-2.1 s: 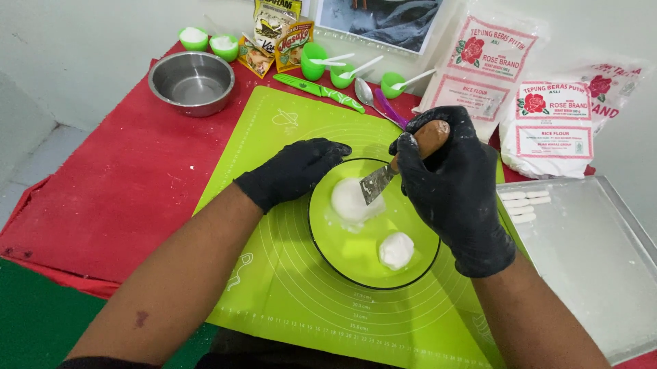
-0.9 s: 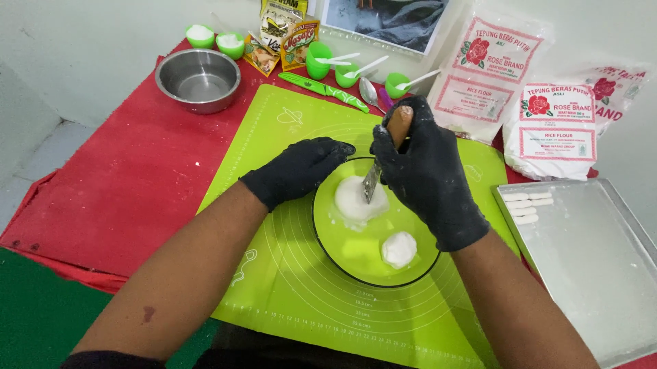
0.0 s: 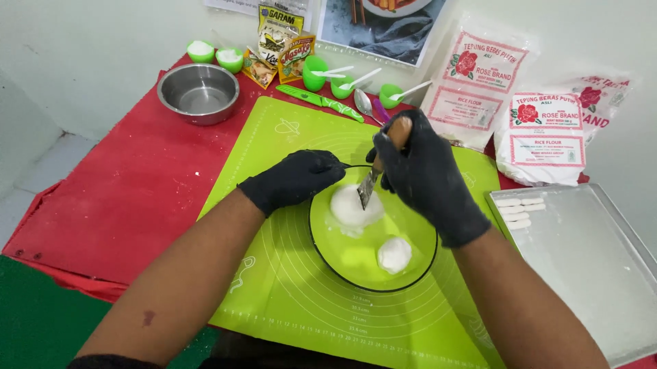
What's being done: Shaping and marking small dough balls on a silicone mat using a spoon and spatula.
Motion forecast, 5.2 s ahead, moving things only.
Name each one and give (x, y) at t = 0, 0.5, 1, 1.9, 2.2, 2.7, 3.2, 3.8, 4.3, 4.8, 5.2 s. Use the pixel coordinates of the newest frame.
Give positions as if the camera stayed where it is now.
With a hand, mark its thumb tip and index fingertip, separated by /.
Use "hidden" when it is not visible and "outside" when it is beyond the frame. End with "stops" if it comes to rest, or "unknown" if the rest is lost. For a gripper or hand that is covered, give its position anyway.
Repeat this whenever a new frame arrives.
metal scraper with wooden handle: (382, 161) (390, 168) (384, 197) (385, 158) (385, 157) (371, 158) (378, 175) (405, 147) (514, 176) outside (594, 246)
right hand: (377, 135)/(384, 140) (389, 131)/(397, 140) (382, 179)/(393, 178) (385, 128)/(398, 127) (384, 126)/(398, 124) (375, 126)/(380, 138) (371, 159)/(381, 160) (410, 117)/(411, 123) (549, 162)/(545, 161) outside (613, 264)/(646, 238)

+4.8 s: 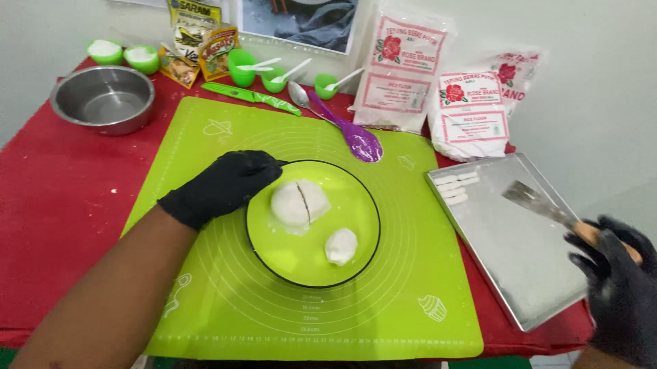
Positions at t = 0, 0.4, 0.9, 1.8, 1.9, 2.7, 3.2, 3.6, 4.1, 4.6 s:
metal scraper with wooden handle: (571, 222) (515, 214) (343, 184) (331, 176) (329, 177) (335, 166) (332, 165) (302, 176) (303, 177) (285, 187)
left hand: (278, 172)/(284, 170) (277, 173)/(281, 174) (275, 174)/(282, 177) (276, 172)/(282, 175) (276, 172)/(280, 177) (276, 172)/(280, 178) (276, 172)/(279, 178) (276, 171)/(277, 179) (276, 173)/(280, 175) (277, 171)/(275, 182)
right hand: (589, 251)/(590, 230) (531, 228)/(554, 201) (360, 201)/(345, 178) (345, 181)/(330, 170) (341, 183)/(325, 174) (351, 165)/(337, 160) (345, 169)/(332, 158) (317, 177)/(300, 174) (318, 176)/(300, 173) (288, 190)/(286, 183)

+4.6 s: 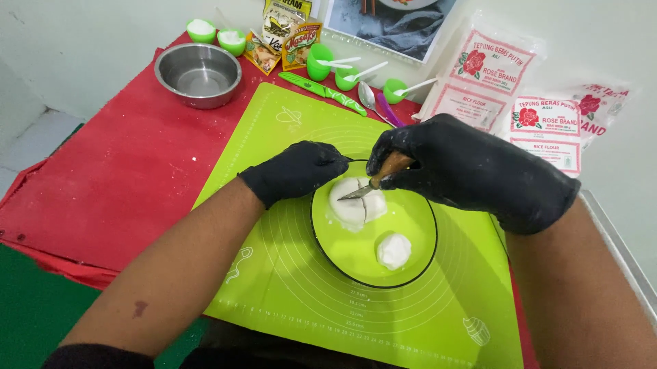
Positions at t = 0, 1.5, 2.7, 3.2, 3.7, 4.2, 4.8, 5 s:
metal scraper with wooden handle: (375, 181) (362, 171) outside outside (656, 309) (649, 298) stops
small white dough ball: (393, 251) (393, 251) (393, 251) (393, 251) (393, 251) (393, 251) (387, 247) (395, 224)
left hand: (347, 165)/(340, 175) (346, 165)/(335, 177) (355, 167)/(355, 167) (349, 167)/(350, 167) (349, 167)/(352, 164) (339, 163)/(331, 168) (336, 162)/(323, 173) (338, 161)/(328, 171)
right hand: (379, 185)/(375, 178) (363, 172)/(362, 167) outside outside outside (532, 288)/(533, 261) (380, 259)/(371, 234) (396, 223)/(376, 211)

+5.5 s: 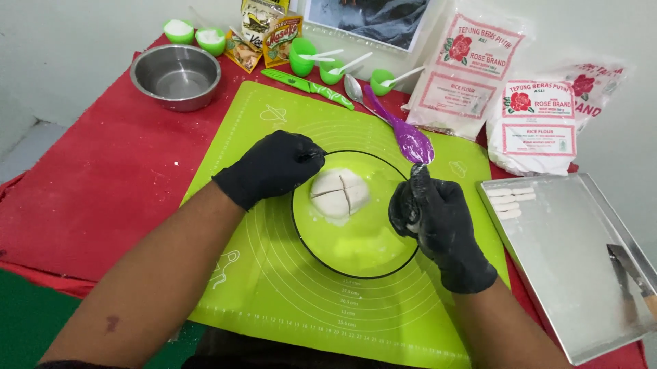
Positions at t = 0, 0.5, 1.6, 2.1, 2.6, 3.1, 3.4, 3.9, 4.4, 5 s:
small white dough ball: (413, 217) (388, 221) (377, 242) (368, 248) (370, 238) (380, 226) (382, 235) (373, 241) (381, 240) (376, 231)
right hand: (408, 166)/(403, 213) (390, 227)/(384, 200) (369, 257)/(362, 243) (369, 253)/(356, 235) (375, 248)/(368, 219) (387, 231)/(375, 212) (378, 247)/(371, 220) (369, 254)/(358, 231) (371, 255)/(364, 230) (371, 257)/(373, 216)

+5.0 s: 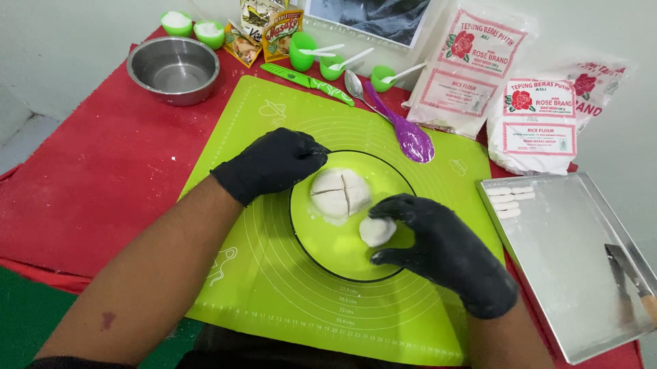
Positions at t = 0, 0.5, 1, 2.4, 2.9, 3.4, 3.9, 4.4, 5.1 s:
small white dough ball: (377, 230) (383, 214) (380, 194) (391, 229) (384, 238) (371, 254) (367, 259) (385, 232) (375, 248)
small white dough piece: hidden hidden hidden (357, 167) (359, 176) (360, 176) (359, 178) (360, 180) (368, 179)
left hand: (323, 158)/(323, 160) (325, 151)/(326, 138) (375, 216)/(389, 169) (362, 179)/(367, 150) (365, 186)/(369, 157) (363, 187)/(367, 158) (362, 187)/(367, 158) (361, 190)/(368, 160) (368, 197)/(378, 154)
right hand: (372, 256)/(374, 215) (373, 234)/(378, 196) (376, 213)/(387, 183) (385, 235)/(383, 219) (379, 246)/(372, 234) (370, 255)/(366, 237) (367, 265)/(362, 258) (385, 236)/(379, 226) (379, 220)/(399, 170)

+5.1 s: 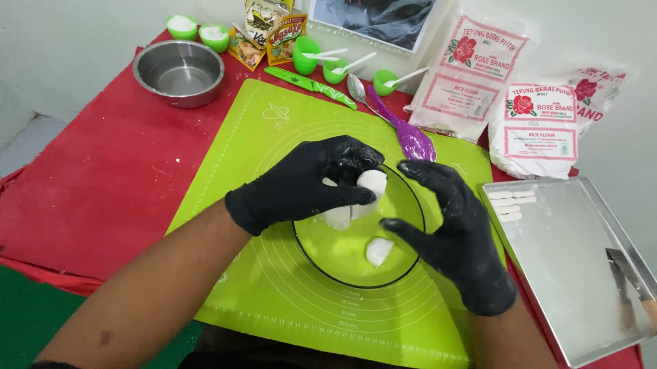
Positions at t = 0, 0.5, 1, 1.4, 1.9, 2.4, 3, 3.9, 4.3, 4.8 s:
green plate with black rim: (358, 223) (358, 223) (358, 223) (359, 222) (359, 223) (352, 229) (354, 229) (341, 220) stops
small white dough piece: (372, 183) (409, 199) (394, 213) (391, 211) (379, 235) (365, 262) (353, 266) (340, 254) (335, 258) (359, 220)
left hand: (371, 201)/(382, 158) (373, 195)/(384, 143) (360, 182)/(369, 144) (355, 187)/(362, 149) (354, 187)/(362, 151) (350, 185)/(360, 144) (332, 164)/(341, 159) (313, 158)/(314, 159) (313, 159)/(315, 158) (315, 159)/(324, 153)
right hand: (382, 224)/(402, 175) (396, 214)/(399, 183) (392, 224)/(389, 206) (393, 211)/(387, 193) (393, 250)/(378, 239) (354, 274)/(350, 262) (355, 281)/(335, 256) (343, 270)/(338, 249) (333, 271)/(321, 251) (362, 239)/(345, 210)

